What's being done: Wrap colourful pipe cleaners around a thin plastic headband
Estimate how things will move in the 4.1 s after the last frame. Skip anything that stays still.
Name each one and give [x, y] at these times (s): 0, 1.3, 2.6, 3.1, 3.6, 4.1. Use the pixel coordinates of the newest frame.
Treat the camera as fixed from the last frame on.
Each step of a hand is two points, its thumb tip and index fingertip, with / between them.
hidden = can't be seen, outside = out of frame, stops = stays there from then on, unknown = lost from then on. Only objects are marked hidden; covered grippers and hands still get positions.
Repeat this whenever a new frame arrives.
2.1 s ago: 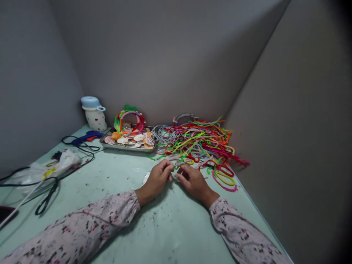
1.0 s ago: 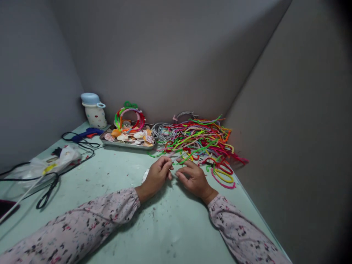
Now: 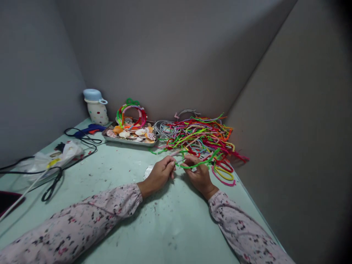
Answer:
green pipe cleaner: [202, 163] [207, 170] [209, 169] [209, 169] [205, 162] [199, 155]
left hand: [175, 163]/[177, 167] [178, 167]/[178, 174] [175, 167]/[175, 164] stops

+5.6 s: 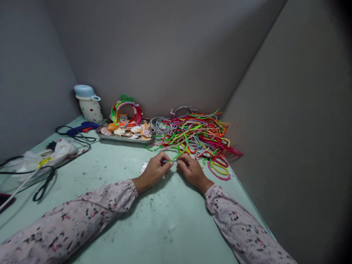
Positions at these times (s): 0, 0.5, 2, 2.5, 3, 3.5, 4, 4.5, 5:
green pipe cleaner: [186, 144] [185, 144] [184, 144] [182, 142] stops
left hand: [173, 162]/[170, 163] [173, 162]/[169, 163] [173, 161]/[170, 162] [171, 159]/[169, 162] [169, 158]/[167, 161] [167, 157]/[165, 161] [169, 159]/[168, 159] stops

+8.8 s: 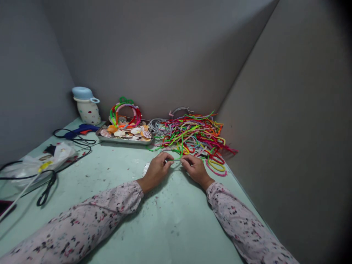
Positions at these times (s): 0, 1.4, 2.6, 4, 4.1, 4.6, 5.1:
thin grey plastic headband: [177, 158] [176, 158] [176, 157] [176, 155] [175, 154] [176, 149] [172, 148]
green pipe cleaner: [181, 142] [180, 144] [178, 144] [177, 148] [178, 149] [181, 153] [178, 151]
left hand: [172, 162]/[174, 161] [172, 161]/[174, 163] [172, 159]/[173, 164] [168, 156]/[171, 159] [168, 156]/[171, 157] [164, 151]/[167, 154] [164, 150]/[167, 153]
right hand: [182, 160]/[181, 162] [182, 160]/[180, 162] [182, 160]/[180, 161] [183, 160]/[182, 147] [185, 159]/[183, 148] [188, 159]/[188, 152] [181, 165]/[178, 163]

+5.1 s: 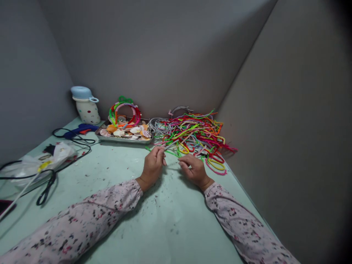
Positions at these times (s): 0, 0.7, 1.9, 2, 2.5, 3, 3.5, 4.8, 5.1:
thin grey plastic headband: [172, 147] [172, 147] [174, 155] stops
green pipe cleaner: [178, 150] [182, 152] [196, 170] [196, 170] [196, 171] [192, 178] [193, 178] [191, 173] [191, 174]
left hand: [163, 149]/[166, 152] [163, 149]/[166, 151] [171, 158]/[172, 164] [171, 158]/[172, 165] [171, 159]/[171, 166] [171, 160]/[170, 168] [172, 161]/[173, 165] [171, 161]/[171, 157] [171, 160]/[171, 156]
right hand: [181, 164]/[178, 162] [175, 167]/[174, 154] [182, 158]/[178, 155] [182, 158]/[178, 156] [182, 159]/[178, 156] stops

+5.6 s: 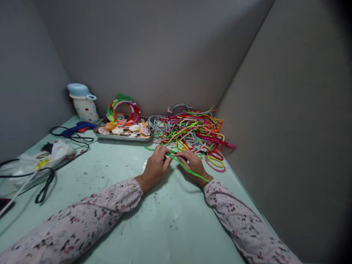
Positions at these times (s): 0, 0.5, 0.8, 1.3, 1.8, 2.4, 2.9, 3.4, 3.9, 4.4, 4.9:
green pipe cleaner: [189, 171] [186, 175] [196, 167] [189, 172] [194, 168] [190, 168] [193, 152] [186, 146] [182, 144] [179, 141] [177, 138]
left hand: [170, 157]/[171, 154] [171, 158]/[171, 156] [171, 158]/[171, 158] [172, 159]/[171, 157] [171, 159]/[170, 159] [171, 159]/[171, 158] [171, 158]/[169, 159] [170, 159]/[169, 160] [170, 158]/[169, 159] [170, 157]/[168, 161] [169, 157]/[167, 161]

